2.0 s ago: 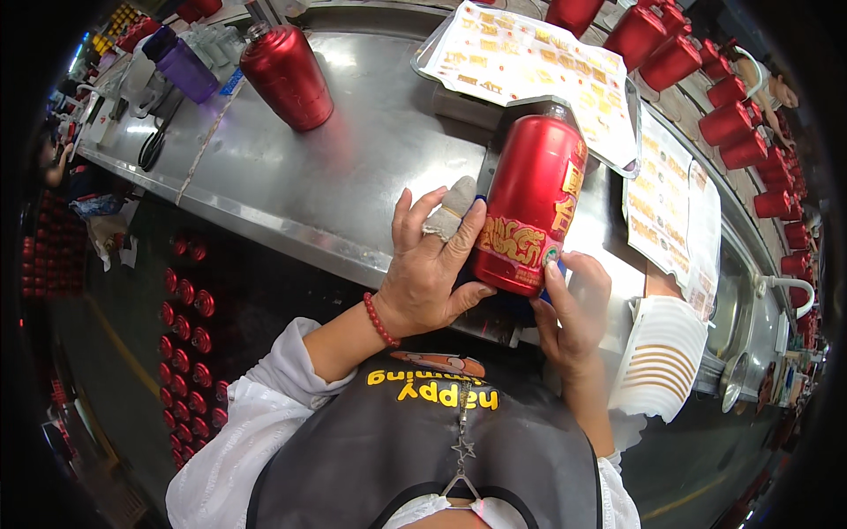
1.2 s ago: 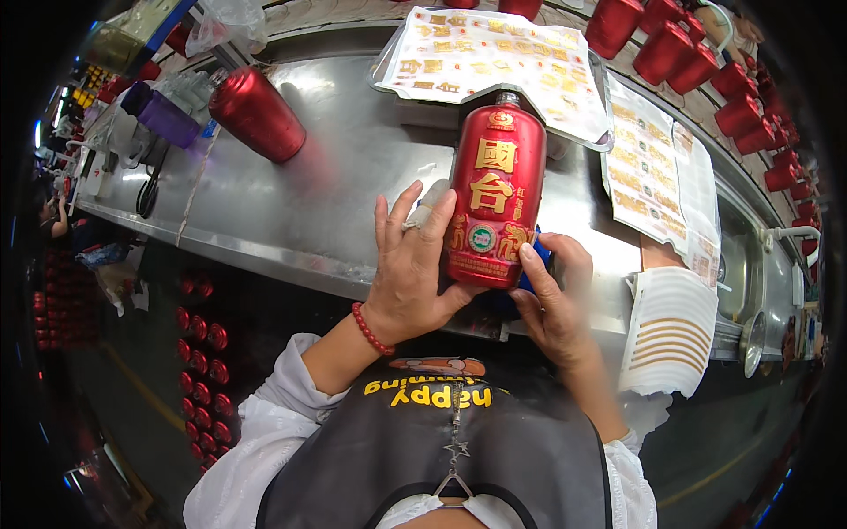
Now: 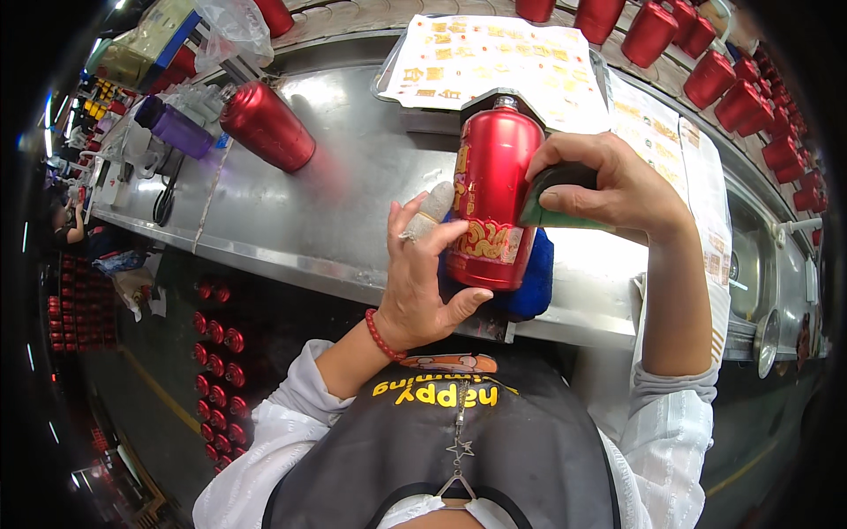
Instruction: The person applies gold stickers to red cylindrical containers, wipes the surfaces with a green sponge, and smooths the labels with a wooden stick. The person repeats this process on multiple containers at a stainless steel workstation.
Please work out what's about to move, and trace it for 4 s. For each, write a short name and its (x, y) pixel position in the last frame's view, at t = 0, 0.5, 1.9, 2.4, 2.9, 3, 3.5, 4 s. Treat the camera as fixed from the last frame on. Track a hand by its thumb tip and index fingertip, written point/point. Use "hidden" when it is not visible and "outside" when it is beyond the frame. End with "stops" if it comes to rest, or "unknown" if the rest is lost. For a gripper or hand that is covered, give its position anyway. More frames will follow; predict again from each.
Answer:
green scraper with black grip: (560, 197) (549, 199) hidden hidden hidden hidden hidden (556, 279)
left hand: (492, 295)/(459, 220) (508, 293)/(494, 236) (492, 292)/(487, 228) (498, 293)/(490, 224) (494, 290)/(506, 229) (491, 291)/(499, 232) (486, 291)/(504, 243) (494, 285)/(492, 219)
right hand: (547, 203)/(536, 176) (539, 213)/(526, 186) (537, 265)/(525, 246) (539, 254)/(533, 247) (549, 269)/(526, 243) (548, 275)/(521, 249) (555, 276)/(531, 242) (565, 255)/(557, 240)

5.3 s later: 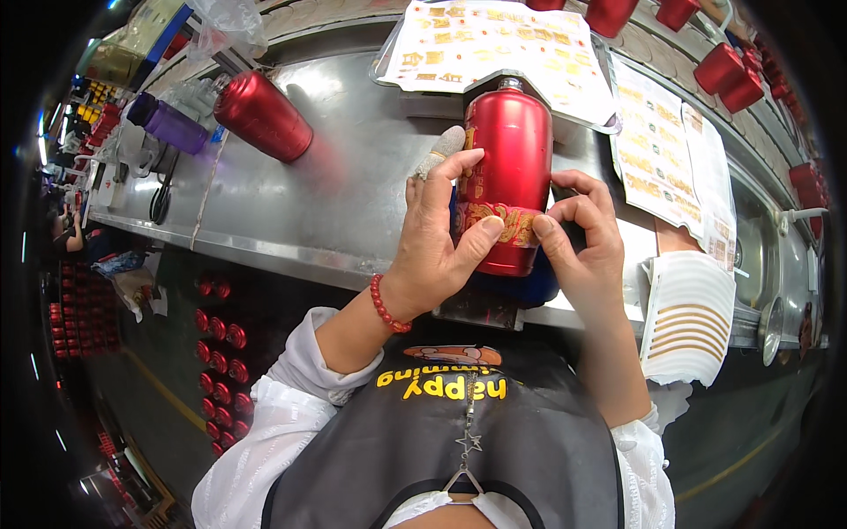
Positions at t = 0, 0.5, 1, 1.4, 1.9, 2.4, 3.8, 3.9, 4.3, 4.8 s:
green scraper with black grip: hidden (556, 232) (574, 229) (543, 265) (534, 286) (501, 279) (565, 241) (562, 241) (530, 226) (504, 204)
left hand: (500, 225)/(474, 155) (500, 273)/(473, 180) (501, 268)/(533, 232) (495, 270)/(459, 167) (504, 267)/(454, 161) (499, 269)/(454, 162) (492, 227)/(459, 150) (483, 227)/(457, 152) (500, 271)/(460, 165) (499, 265)/(463, 172)
right hand: (539, 220)/(551, 221) (558, 209)/(563, 187) (571, 210)/(572, 200) (537, 254)/(535, 228) (528, 271)/(527, 239) (522, 263)/(524, 240) (575, 230)/(578, 198) (574, 230)/(575, 196) (538, 201)/(539, 169) (508, 177)/(505, 147)

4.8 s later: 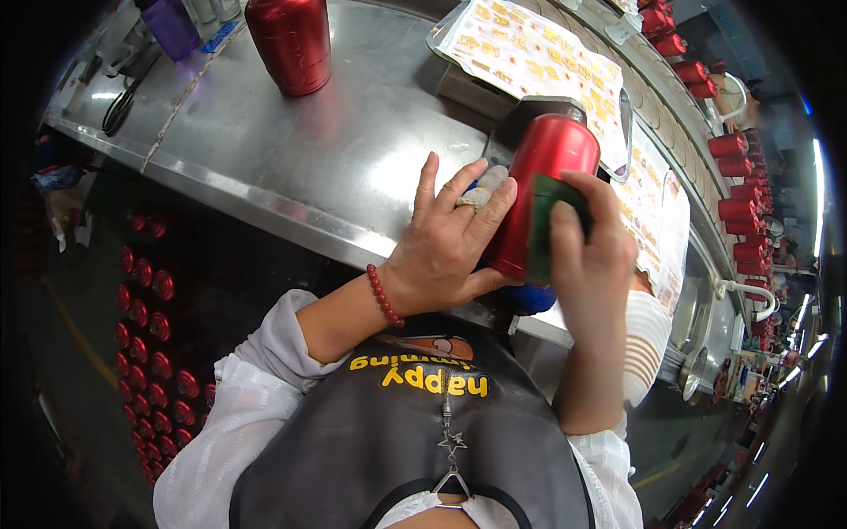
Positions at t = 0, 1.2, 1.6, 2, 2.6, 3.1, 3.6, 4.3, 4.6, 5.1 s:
red bottle with gold lettering: (543, 193) (546, 194) (544, 194) (539, 195) (554, 194) (554, 196) (554, 196) (542, 195) (536, 193) (514, 182)
green scraper with black grip: (555, 227) (582, 269) (561, 264) (560, 267) (562, 267) (556, 270) (559, 270) (579, 218) (588, 256) (575, 269)
left hand: (515, 274)/(516, 182) (496, 272)/(518, 214) (500, 270)/(496, 193) (468, 280)/(514, 248) (521, 313)/(548, 279) (546, 263)/(569, 229) (559, 239)/(575, 207) (496, 277)/(502, 184) (504, 276)/(497, 171) (484, 265)/(468, 166)
right hand: (569, 207)/(572, 179) (593, 259)/(603, 232) (577, 252)/(584, 228) (573, 254)/(572, 234) (574, 255)/(573, 235) (573, 262)/(574, 238) (574, 259)/(574, 240) (573, 234)/(588, 220) (562, 258)/(584, 239) (582, 264)/(589, 249)

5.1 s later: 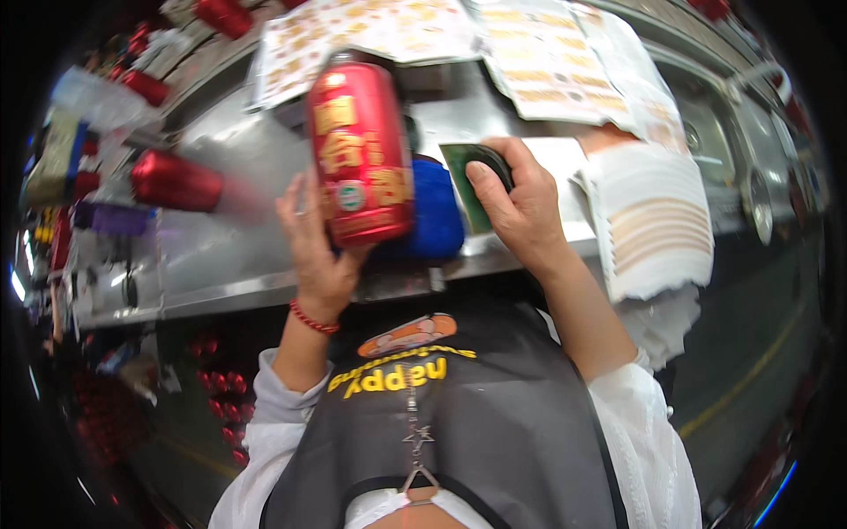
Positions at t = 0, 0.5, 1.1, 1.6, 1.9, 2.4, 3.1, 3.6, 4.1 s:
red bottle with gold lettering: (360, 152) (354, 148) (368, 153) (363, 149) (369, 152) (371, 151) (371, 151) (379, 146) (363, 153)
thin gold strip sticker: (664, 243) (664, 243) (656, 270) (648, 272) (580, 268) (372, 257) (376, 237) (367, 236) (375, 237)
left hand: (381, 240)/(311, 174) (362, 233)/(306, 177) (381, 239)/(306, 179) (372, 227)/(321, 170) (395, 251)/(320, 178) (372, 241)/(362, 239) (342, 224)/(320, 200) (348, 207)/(333, 179) (353, 247)/(332, 202)
right hand: (477, 173)/(480, 151) (672, 237)/(654, 216) (647, 273)/(647, 260) (641, 274)/(644, 273) (563, 253)/(567, 249) (437, 229)/(445, 225) (435, 217)/(446, 219) (427, 217)/(440, 218) (435, 214)/(446, 219)

